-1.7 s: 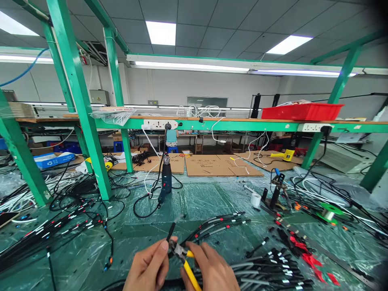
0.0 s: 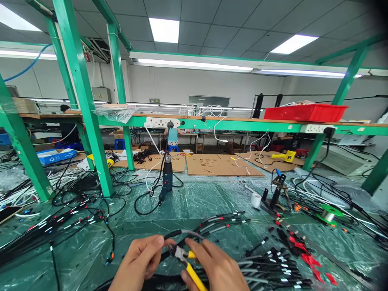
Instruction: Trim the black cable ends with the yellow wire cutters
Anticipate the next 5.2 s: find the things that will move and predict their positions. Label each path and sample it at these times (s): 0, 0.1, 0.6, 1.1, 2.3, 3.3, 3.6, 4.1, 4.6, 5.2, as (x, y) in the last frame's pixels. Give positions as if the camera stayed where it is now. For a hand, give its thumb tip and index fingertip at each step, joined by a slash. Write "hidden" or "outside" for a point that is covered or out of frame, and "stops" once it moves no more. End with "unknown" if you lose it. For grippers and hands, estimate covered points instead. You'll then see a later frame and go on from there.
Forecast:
yellow wire cutters: (189, 265) (189, 262) (193, 258) (190, 262) (191, 258) (192, 261) (191, 257) (191, 262) (187, 263) (187, 264)
black cable with grey ends: (166, 238) (167, 240) (170, 245) (170, 242) (171, 240) (171, 240) (171, 241) (171, 241) (169, 238) (165, 242)
left hand: (164, 233)/(151, 267) (166, 236)/(153, 267) (173, 244)/(157, 267) (171, 239)/(155, 264) (172, 235)/(155, 260) (173, 236)/(160, 260) (174, 238)/(170, 260) (172, 238)/(170, 258) (170, 235)/(171, 255) (167, 235)/(167, 260)
right hand: (189, 276)/(183, 245) (197, 267)/(187, 234) (203, 267)/(189, 237) (191, 271)/(186, 251) (198, 267)/(191, 238) (191, 272)/(193, 279) (203, 268)/(191, 236) (184, 274)/(195, 283) (181, 277)/(193, 283) (192, 272)/(185, 245)

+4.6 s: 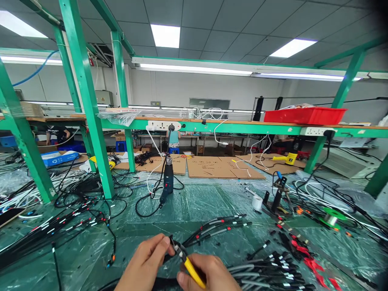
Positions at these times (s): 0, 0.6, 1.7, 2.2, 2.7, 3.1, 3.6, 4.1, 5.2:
black cable with grey ends: (170, 239) (167, 243) (170, 247) (171, 246) (168, 245) (162, 238) (163, 237) (165, 236) (167, 238)
left hand: (171, 236)/(172, 256) (168, 236)/(168, 261) (171, 243)/(170, 265) (175, 242)/(173, 265) (171, 240)/(170, 259) (165, 236)/(164, 272) (165, 238)/(176, 241) (168, 239)/(177, 244) (170, 250)/(177, 237)
right hand: (182, 278)/(194, 284) (193, 273)/(186, 246) (195, 275)/(187, 258) (183, 280)/outside (185, 282)/(181, 254) (191, 272)/(188, 246) (186, 266)/(185, 238) (186, 263)/(187, 234) (186, 263)/(187, 238)

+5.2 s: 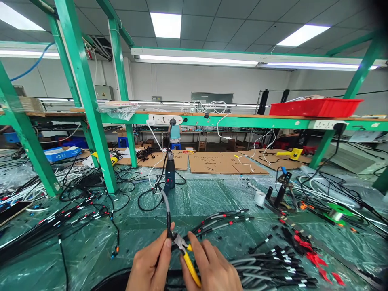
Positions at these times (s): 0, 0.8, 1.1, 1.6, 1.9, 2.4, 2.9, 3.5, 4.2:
yellow wire cutters: (187, 255) (191, 252) (193, 252) (195, 257) (195, 257) (193, 259) (189, 262) (187, 265) (190, 254)
black cable with grey ends: (169, 232) (167, 232) (170, 237) (172, 241) (172, 242) (175, 238) (175, 236) (166, 231) (170, 233)
left hand: (172, 245)/(179, 232) (169, 229)/(154, 258) (173, 236)/(165, 262) (169, 241)/(173, 255) (172, 242)/(171, 264) (177, 236)/(165, 261) (176, 233)/(168, 264) (170, 226)/(175, 238) (175, 230)/(178, 247)
right hand: (188, 257)/(189, 233) (195, 257)/(192, 234) (198, 256)/(192, 234) (201, 268)/(194, 249) (200, 268)/(193, 249) (189, 266)/(197, 275) (180, 265)/(182, 289) (194, 280)/(187, 250) (196, 262)/(188, 237)

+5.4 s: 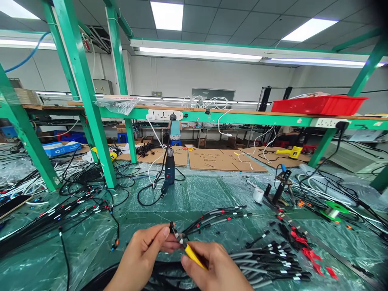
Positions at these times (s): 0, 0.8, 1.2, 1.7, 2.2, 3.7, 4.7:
left hand: (174, 230)/(182, 230) (172, 220)/(173, 241) (172, 219)/(175, 240) (174, 219)/(176, 237) (175, 223)/(179, 241) (172, 219)/(174, 240) (174, 222)/(178, 238)
right hand: (182, 258)/(193, 275) (179, 262)/(182, 268) (191, 257)/(185, 232) (193, 256)/(186, 243) (191, 254)/(185, 249) (192, 253)/(186, 227) (183, 256)/(189, 269)

